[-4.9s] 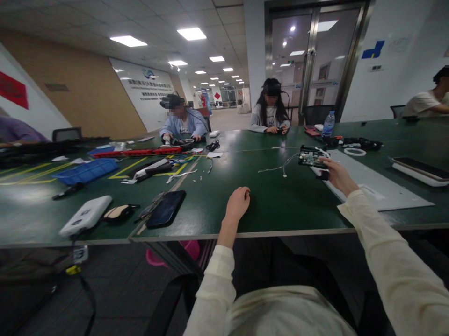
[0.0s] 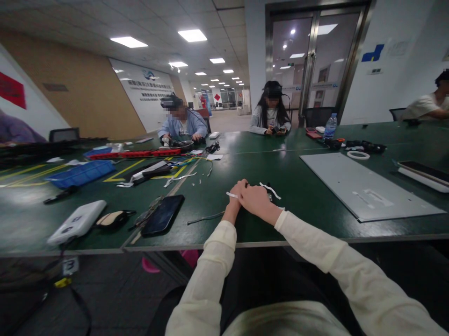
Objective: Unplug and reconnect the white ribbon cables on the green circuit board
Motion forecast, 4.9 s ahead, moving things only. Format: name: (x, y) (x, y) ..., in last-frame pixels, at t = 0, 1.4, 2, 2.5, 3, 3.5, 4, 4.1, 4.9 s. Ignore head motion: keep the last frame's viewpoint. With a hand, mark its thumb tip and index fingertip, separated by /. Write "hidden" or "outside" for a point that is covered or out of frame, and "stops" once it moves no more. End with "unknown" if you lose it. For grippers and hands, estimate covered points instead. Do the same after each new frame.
green circuit board in black frame: (267, 195) (261, 192) (262, 190) (260, 188) (262, 187) (259, 182) (269, 179) (272, 181) (278, 192)
gray metal display panel: (365, 186) (360, 184) (346, 185) (336, 186) (312, 187) (292, 197) (281, 197) stops
white tape strip: (232, 195) (237, 195) (237, 193) (235, 192) (236, 191) (233, 184) (244, 178) (248, 180) (252, 188)
white tape strip: hidden (274, 205) (275, 201) (274, 199) (275, 198) (274, 196) (284, 192) (286, 195) (303, 191)
left hand: (248, 187)/(248, 186) (248, 177)/(252, 178) (250, 175)/(253, 178) (248, 173)/(252, 175) (249, 172)/(252, 173) (248, 165)/(251, 168) (256, 162)/(260, 165) (259, 166)/(263, 168) (265, 179)/(260, 175)
right hand: (238, 195)/(239, 183) (319, 181)/(323, 179) (311, 185)/(313, 180) (305, 187)/(306, 181) (293, 196)/(290, 186) (288, 220)/(276, 208) (304, 198)/(295, 199) (312, 189)/(305, 190) (314, 189)/(310, 182)

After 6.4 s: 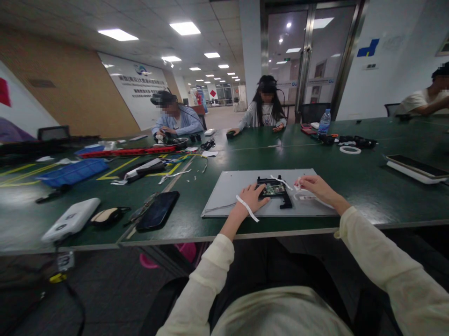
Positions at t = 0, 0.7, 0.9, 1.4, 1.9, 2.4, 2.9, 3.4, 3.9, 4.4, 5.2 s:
green circuit board in black frame: (273, 189) (274, 189) (275, 188) (275, 188) (280, 188) (282, 188) (283, 189) (283, 189) (283, 189) (283, 189) (279, 189)
white tape strip: (247, 207) (251, 208) (252, 206) (252, 204) (271, 192) (270, 191) (271, 190) (271, 189) (271, 190) (270, 191) (257, 195)
white tape strip: (300, 181) (307, 179) (306, 178) (303, 169) (293, 173) (295, 174) (293, 177) (295, 175) (295, 176) (293, 171) (284, 184)
left hand: (268, 199)/(264, 185) (268, 198)/(266, 186) (269, 197)/(267, 185) (268, 196)/(267, 184) (278, 179)/(280, 175) (277, 180)/(278, 177) (278, 181)/(279, 177) (278, 182)/(279, 178) (278, 182)/(279, 178) (278, 179)/(278, 171) (282, 179)/(281, 180)
right hand: (300, 181)/(298, 185) (302, 179)/(304, 178) (302, 180)/(303, 178) (298, 176)/(301, 171) (290, 179)/(292, 175) (290, 180)/(295, 174) (290, 184)/(292, 177) (293, 182)/(294, 175) (291, 183)/(297, 173) (292, 181)/(291, 174) (289, 193)/(281, 184)

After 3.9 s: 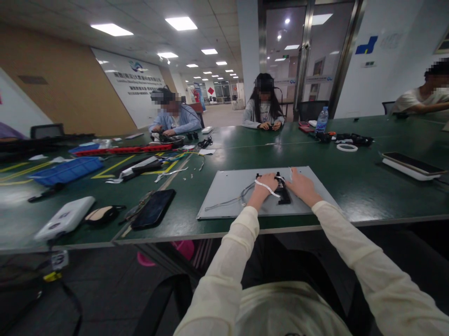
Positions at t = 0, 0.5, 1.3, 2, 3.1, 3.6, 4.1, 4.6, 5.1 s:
white tape strip: (267, 188) (266, 189) (253, 193) (250, 195) (261, 204) (266, 205) (269, 205) (263, 208) (260, 205)
white tape strip: (291, 174) (288, 169) (279, 181) (278, 178) (286, 190) (303, 183) (304, 184) (290, 186) (299, 186)
left hand: (274, 180)/(276, 176) (274, 177)/(274, 168) (278, 177)/(277, 178) (271, 173)/(270, 173) (281, 189)/(278, 195) (282, 194)/(278, 196) (280, 195)/(277, 196) (272, 196)/(269, 197) (271, 196)/(268, 198)
right hand: (287, 181)/(293, 170) (287, 178)/(287, 172) (285, 191)/(276, 182) (286, 177)/(282, 181) (289, 187)/(294, 194) (289, 191)/(294, 194) (290, 193)/(294, 194) (292, 192)/(289, 188) (269, 210)/(270, 202)

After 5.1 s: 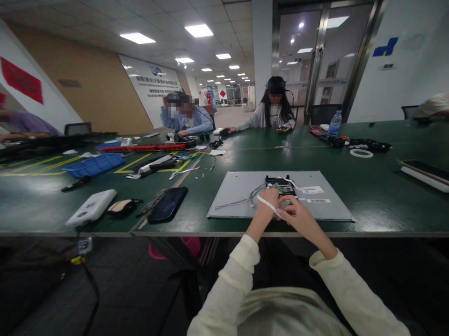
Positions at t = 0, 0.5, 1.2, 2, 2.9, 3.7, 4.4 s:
gray metal display panel: (277, 195) (277, 195) (277, 195) (277, 195) (277, 195) (277, 196) (288, 190)
white tape strip: (269, 205) (271, 173) (252, 191) (257, 194) (256, 194) (261, 193) (261, 193)
right hand: (278, 212)/(279, 204) (281, 182)/(278, 180) (259, 192)/(255, 190) (261, 197)/(256, 198) (263, 199)/(260, 199) (264, 218)/(261, 202) (268, 205)/(266, 192)

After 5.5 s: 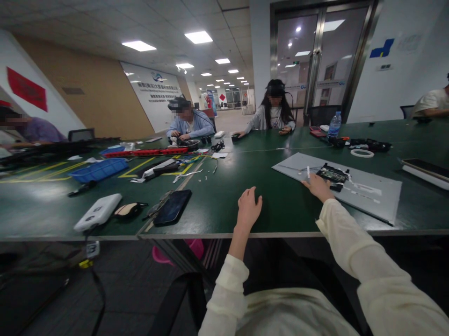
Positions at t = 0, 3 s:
gray metal display panel: (338, 186) (377, 181)

